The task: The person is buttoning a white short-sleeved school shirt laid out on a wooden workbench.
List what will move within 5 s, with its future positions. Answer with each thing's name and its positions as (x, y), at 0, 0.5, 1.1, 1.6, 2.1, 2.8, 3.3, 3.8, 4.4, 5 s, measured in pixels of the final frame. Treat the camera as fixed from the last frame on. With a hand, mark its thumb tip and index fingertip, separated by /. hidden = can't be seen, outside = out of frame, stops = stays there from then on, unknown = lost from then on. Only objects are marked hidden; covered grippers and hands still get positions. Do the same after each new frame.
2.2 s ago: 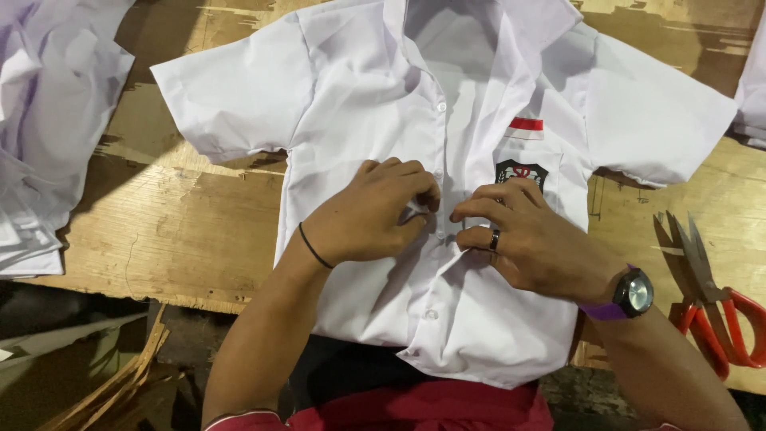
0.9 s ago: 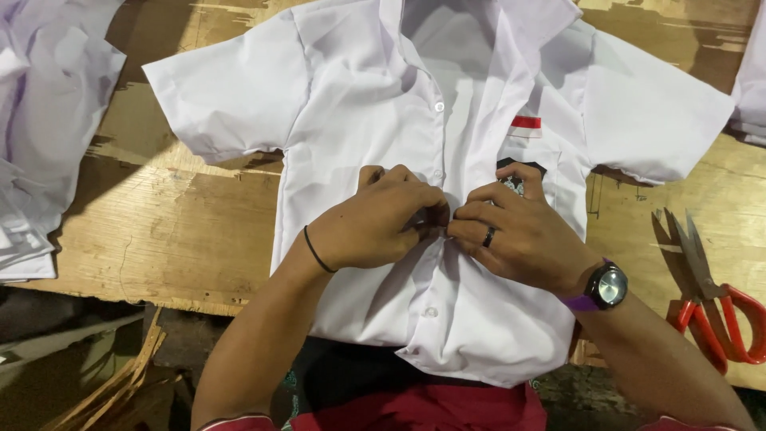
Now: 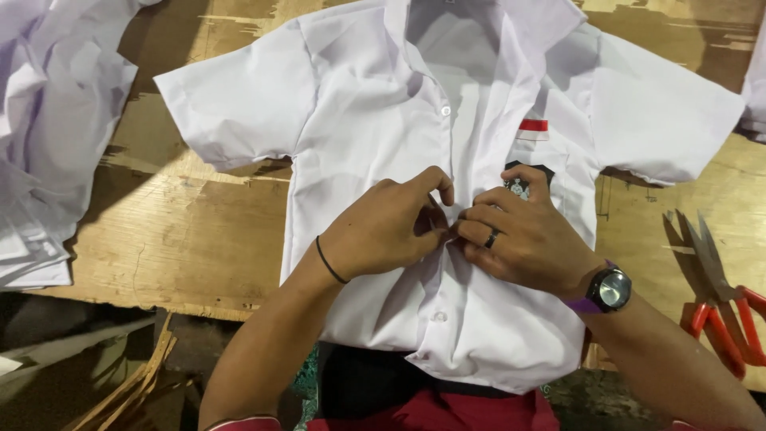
left hand: (439, 237)/(450, 207) (440, 250)/(453, 215) (436, 245)/(449, 217) (444, 241)/(451, 219) (444, 249)/(453, 239) (448, 243)/(460, 237) (453, 240)/(454, 238) (460, 246)/(456, 239) (458, 240)/(451, 237) (454, 236)/(457, 233)
right hand: (455, 238)/(459, 229) (448, 248)/(460, 238) (456, 243)/(457, 232) (460, 246)/(459, 235) (468, 244)/(463, 235) (463, 246)/(471, 237) (466, 238)/(467, 233) (463, 242)/(468, 235) (468, 241)/(468, 228) (475, 241)/(473, 225)

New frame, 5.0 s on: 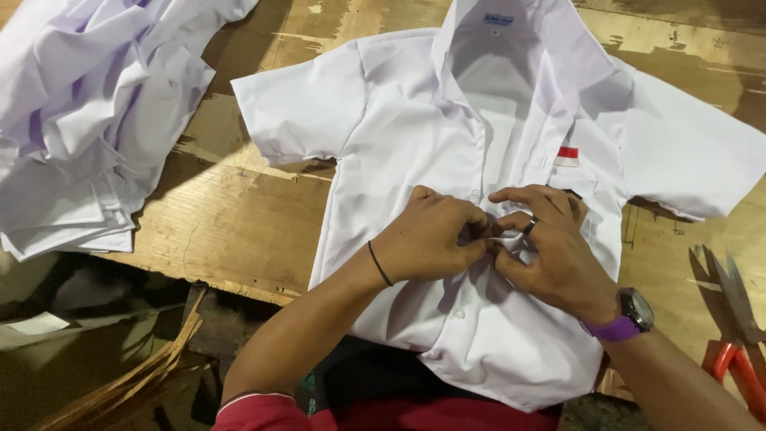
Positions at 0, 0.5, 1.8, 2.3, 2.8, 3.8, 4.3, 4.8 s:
left hand: (481, 245)/(483, 244) (482, 248)/(490, 248) (471, 239)/(473, 239) (472, 239)/(477, 239) (472, 239)/(478, 230) (468, 245)/(476, 245) (465, 239)/(476, 244) (467, 239)/(471, 245)
right hand: (499, 255)/(499, 239) (495, 254)/(499, 243) (498, 249)/(493, 245) (484, 245)/(485, 236) (480, 250)/(480, 237) (481, 253)/(484, 244) (484, 254)/(478, 246) (478, 261)/(482, 248)

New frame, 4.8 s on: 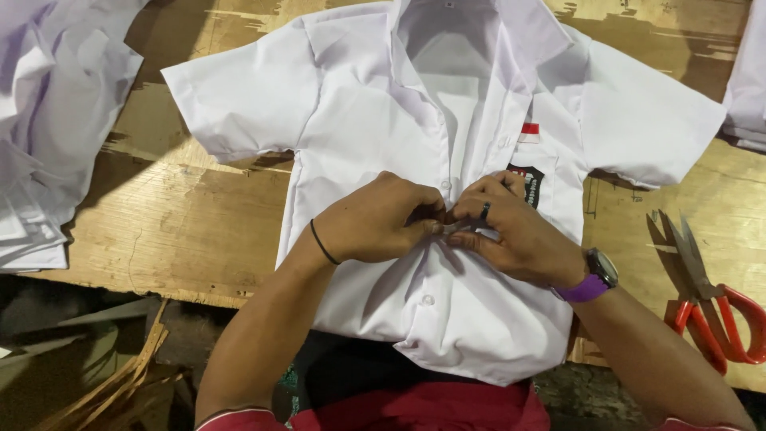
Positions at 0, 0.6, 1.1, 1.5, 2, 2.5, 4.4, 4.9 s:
white short-sleeved school shirt: (444, 182) (445, 182) (446, 182) (445, 186) (443, 189) (437, 199) (460, 186) (451, 198)
left hand: (434, 222)/(438, 229) (435, 225)/(444, 226) (440, 239)/(434, 231) (441, 389)/(428, 398) (406, 367)/(406, 349) (427, 397)/(402, 370) unknown
right hand: (447, 244)/(451, 230) (452, 236)/(456, 230) (468, 225)/(451, 232) (445, 228)/(448, 235) (447, 229)/(455, 230) (438, 228)/(457, 206) (438, 25)/(456, 23) (293, 180)/(305, 141)

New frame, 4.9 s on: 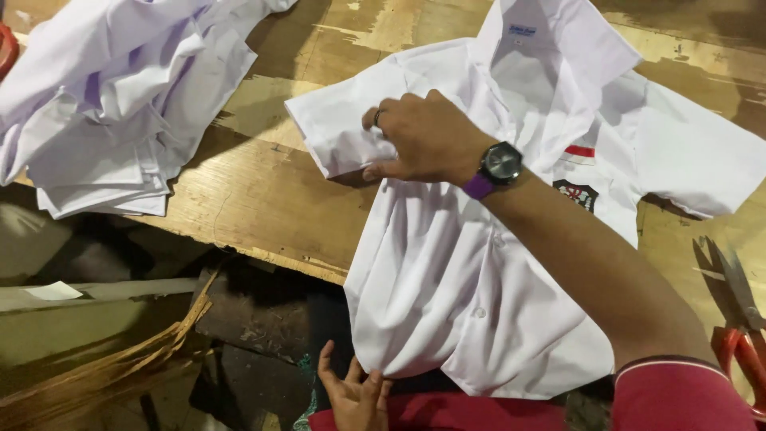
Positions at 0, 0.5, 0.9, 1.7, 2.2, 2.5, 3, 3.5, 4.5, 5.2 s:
white short-sleeved school shirt: (503, 201) (498, 199) (493, 216) (495, 184) (486, 192) (487, 192) (500, 200) (506, 185) (501, 196) (507, 194)
left hand: (380, 368)/(338, 341) (366, 399)/(374, 405) (384, 405)/(370, 359) (369, 321)/(369, 313) (378, 342)/(334, 321) (340, 320)/(306, 295) (484, 200)/(495, 184) (469, 167)/(496, 174) (474, 190)/(482, 181) (497, 181)/(503, 178)
right hand: (368, 163)/(382, 133) (440, 31)/(469, 72) (316, 80)/(349, 90) outside/(447, 3) (425, 29)/(435, 26) (489, 86)/(479, 79) (527, 197)/(523, 188) (522, 178)/(522, 175) (513, 191)/(510, 188) (506, 191)/(511, 186)

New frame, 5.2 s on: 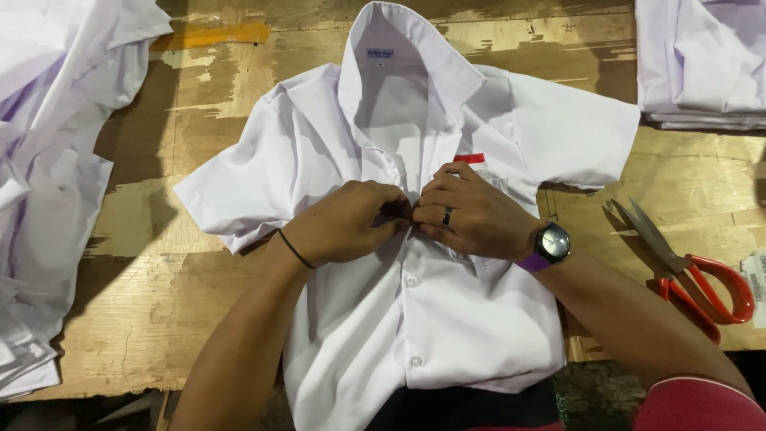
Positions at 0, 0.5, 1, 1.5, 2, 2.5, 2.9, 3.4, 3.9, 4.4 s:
left hand: (398, 223)/(405, 214) (397, 225)/(406, 218) (405, 232)/(407, 214) (408, 233)/(405, 212) (407, 237)/(403, 217) (400, 238)/(398, 235) (403, 233)/(396, 237) (404, 233)/(399, 235) (404, 226)/(394, 233) (402, 224)/(402, 227)
right hand: (413, 226)/(416, 219) (415, 222)/(418, 219) (427, 224)/(425, 215) (436, 225)/(421, 212) (441, 228)/(422, 214) (433, 232)/(418, 220) (438, 222)/(420, 224) (429, 226)/(409, 223) (436, 220)/(420, 227) (441, 214)/(418, 226)

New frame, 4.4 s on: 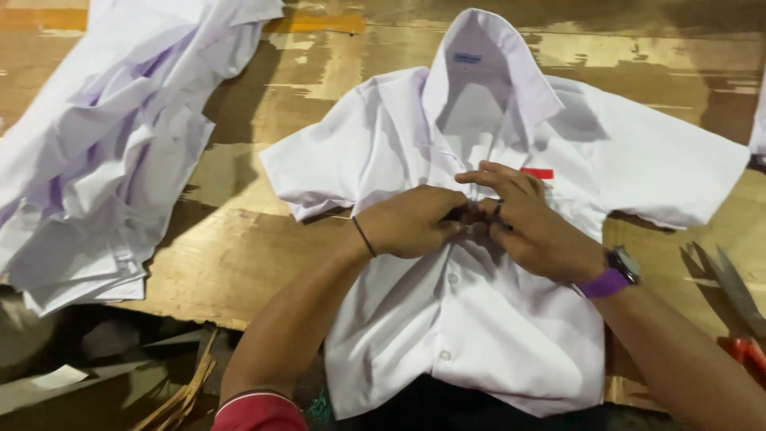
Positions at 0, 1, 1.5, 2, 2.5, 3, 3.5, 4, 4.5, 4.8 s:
left hand: (460, 225)/(458, 228) (463, 213)/(466, 217) (435, 179)/(436, 139) (449, 187)/(460, 165) (445, 183)/(456, 163) (447, 178)/(461, 161) (450, 170)/(462, 165) (454, 168)/(459, 156) stops
right hand: (501, 224)/(474, 230) (466, 243)/(477, 209) (515, 191)/(508, 176) (507, 183)/(503, 174) (475, 170)/(466, 150) (497, 162)/(491, 159) (472, 167)/(475, 169) (483, 163)/(480, 165) (486, 157)/(482, 160) (479, 160)/(477, 164)

